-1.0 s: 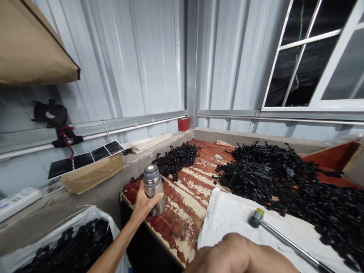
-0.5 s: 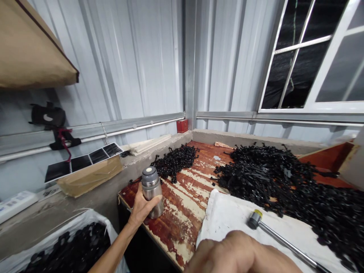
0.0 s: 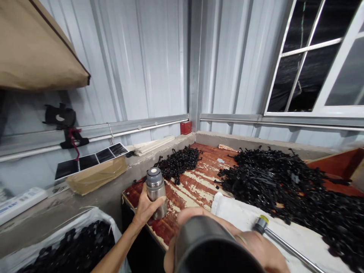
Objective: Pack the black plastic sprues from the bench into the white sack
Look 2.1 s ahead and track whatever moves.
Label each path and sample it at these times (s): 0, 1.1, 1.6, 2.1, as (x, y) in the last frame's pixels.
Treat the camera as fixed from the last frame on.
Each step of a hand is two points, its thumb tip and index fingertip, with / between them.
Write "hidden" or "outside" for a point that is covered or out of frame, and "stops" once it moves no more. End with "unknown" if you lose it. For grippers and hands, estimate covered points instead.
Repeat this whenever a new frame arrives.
steel thermos cup lid: hidden (175, 171) (162, 218) (146, 181)

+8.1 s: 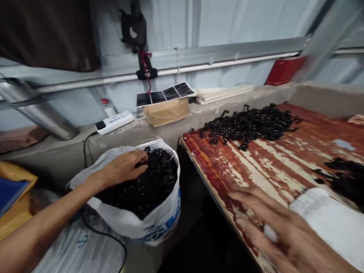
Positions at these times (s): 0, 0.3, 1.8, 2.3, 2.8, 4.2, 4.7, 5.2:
large bunch of black plastic sprues: (250, 125) (250, 125) (255, 114) (249, 127) (245, 132) (271, 127) (256, 128) (125, 152)
left hand: (148, 167)/(146, 166) (125, 221)/(118, 233) (229, 140)/(216, 121) (223, 147)/(211, 128) (225, 149)/(215, 127) (262, 157)/(248, 121) (240, 170)/(222, 113) (114, 184)/(97, 144)
right hand: (224, 218)/(210, 195) (169, 221)/(165, 218) unknown

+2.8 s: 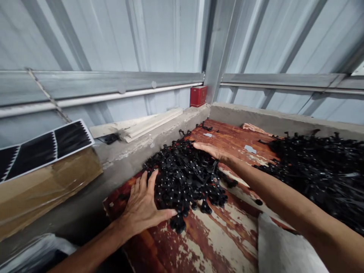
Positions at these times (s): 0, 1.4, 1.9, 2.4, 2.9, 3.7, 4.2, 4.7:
large bunch of black plastic sprues: (185, 177) (206, 190) hidden hidden hidden outside hidden hidden
left hand: (170, 208)/(153, 172) (213, 264)/(180, 175) unknown

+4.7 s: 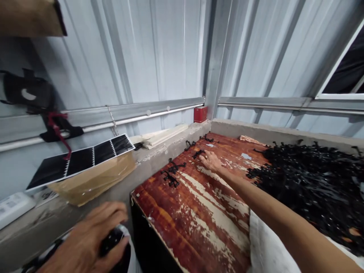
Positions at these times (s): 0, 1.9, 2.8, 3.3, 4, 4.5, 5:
small handful of black plastic sprues: (172, 173) (184, 177) outside hidden hidden hidden hidden
left hand: (132, 231)/(140, 213) (185, 190)/(173, 171) outside unknown

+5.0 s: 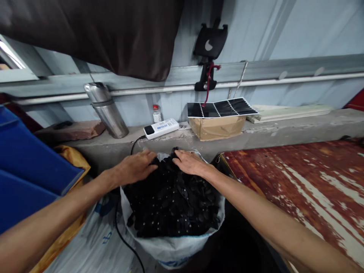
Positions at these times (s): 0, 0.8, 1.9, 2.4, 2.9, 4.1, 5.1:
right hand: (173, 160)/(173, 156) (250, 181)/(236, 177) unknown

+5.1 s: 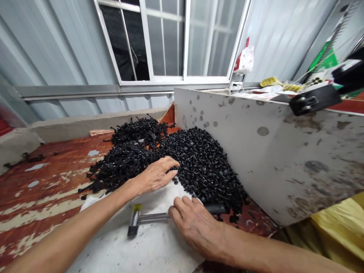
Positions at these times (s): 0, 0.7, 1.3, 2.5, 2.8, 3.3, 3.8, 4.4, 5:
small mallet with yellow tip: (169, 217) (209, 181) (208, 182) (210, 183) (211, 183) (197, 187) (192, 192) (191, 195) (192, 195)
handful of small black plastic caps: hidden (189, 182) (173, 192) (168, 195) (158, 203) (155, 200) (149, 206) (142, 210) (142, 210)
left hand: (175, 170)/(179, 168) (188, 182)/(190, 177) (171, 188)/(172, 183) (169, 222)/(174, 194) (125, 245)/(138, 216) (139, 268)/(151, 227) (117, 250)/(129, 218) (82, 268)/(97, 242) outside/(98, 236)
right hand: (184, 221)/(176, 219) (199, 177)/(202, 177) (199, 178)/(201, 179) (199, 181)/(202, 181) (199, 180)/(201, 180) (183, 190)/(183, 186) (178, 190)/(177, 194) (170, 196)/(181, 194) (173, 195)/(182, 194)

